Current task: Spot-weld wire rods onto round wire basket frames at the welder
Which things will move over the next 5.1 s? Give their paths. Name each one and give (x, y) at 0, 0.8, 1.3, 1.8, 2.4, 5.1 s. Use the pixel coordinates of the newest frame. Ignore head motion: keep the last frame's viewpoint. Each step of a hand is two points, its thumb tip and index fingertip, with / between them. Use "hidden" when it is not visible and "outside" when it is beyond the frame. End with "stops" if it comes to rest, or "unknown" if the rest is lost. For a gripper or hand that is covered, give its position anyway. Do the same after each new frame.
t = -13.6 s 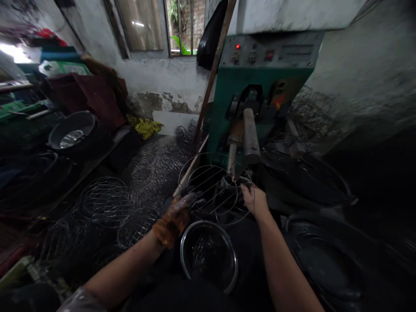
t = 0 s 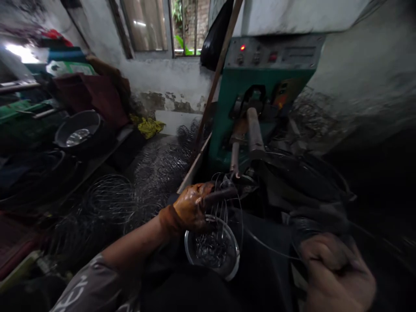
round wire basket frame: (220, 212) (218, 206) (217, 203) (208, 200) (222, 195) (238, 191)
thin wire ring: (286, 212) (245, 215) (235, 205) (243, 202) (243, 199) (239, 186)
right hand: (327, 212)/(324, 228) (288, 210)/(291, 208) (226, 232)/(216, 219) (262, 218)/(256, 218) (253, 223)/(242, 217) (260, 194)/(255, 194)

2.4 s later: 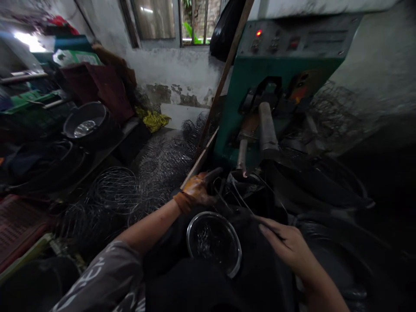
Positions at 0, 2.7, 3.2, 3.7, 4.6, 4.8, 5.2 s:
round wire basket frame: (228, 194) (244, 191) (240, 189) (242, 186) (239, 183) (239, 184) (239, 188)
thin wire ring: (250, 199) (246, 186) (241, 183) (242, 180) (240, 178) (240, 178) (240, 182)
right hand: (260, 225)/(249, 218) (268, 195)/(263, 194) (257, 188)/(253, 187) (255, 182)/(251, 183) (255, 181)/(252, 182) (255, 184)/(251, 186) (256, 189)/(253, 190)

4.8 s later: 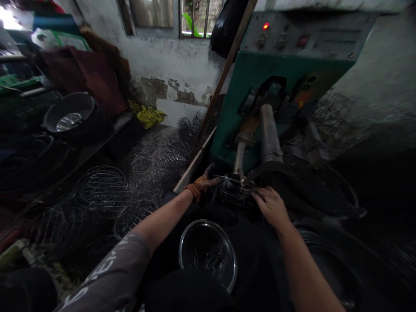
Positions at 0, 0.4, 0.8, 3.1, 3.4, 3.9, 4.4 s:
left hand: (222, 181)/(214, 167) (221, 185)/(217, 183) (221, 183)/(216, 182) unknown

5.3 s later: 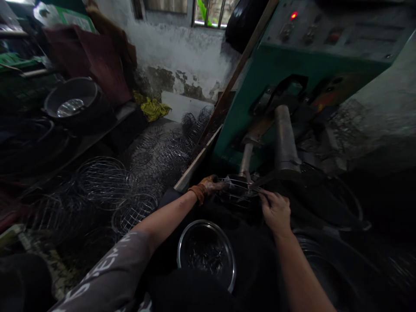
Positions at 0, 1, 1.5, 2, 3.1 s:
left hand: (227, 185)/(219, 181) (223, 184)/(218, 182) (215, 183)/(211, 181) unknown
right hand: (259, 195)/(256, 193) (265, 199)/(261, 194) (259, 200)/(252, 195) (254, 192)/(246, 186) (277, 205)/(276, 197)

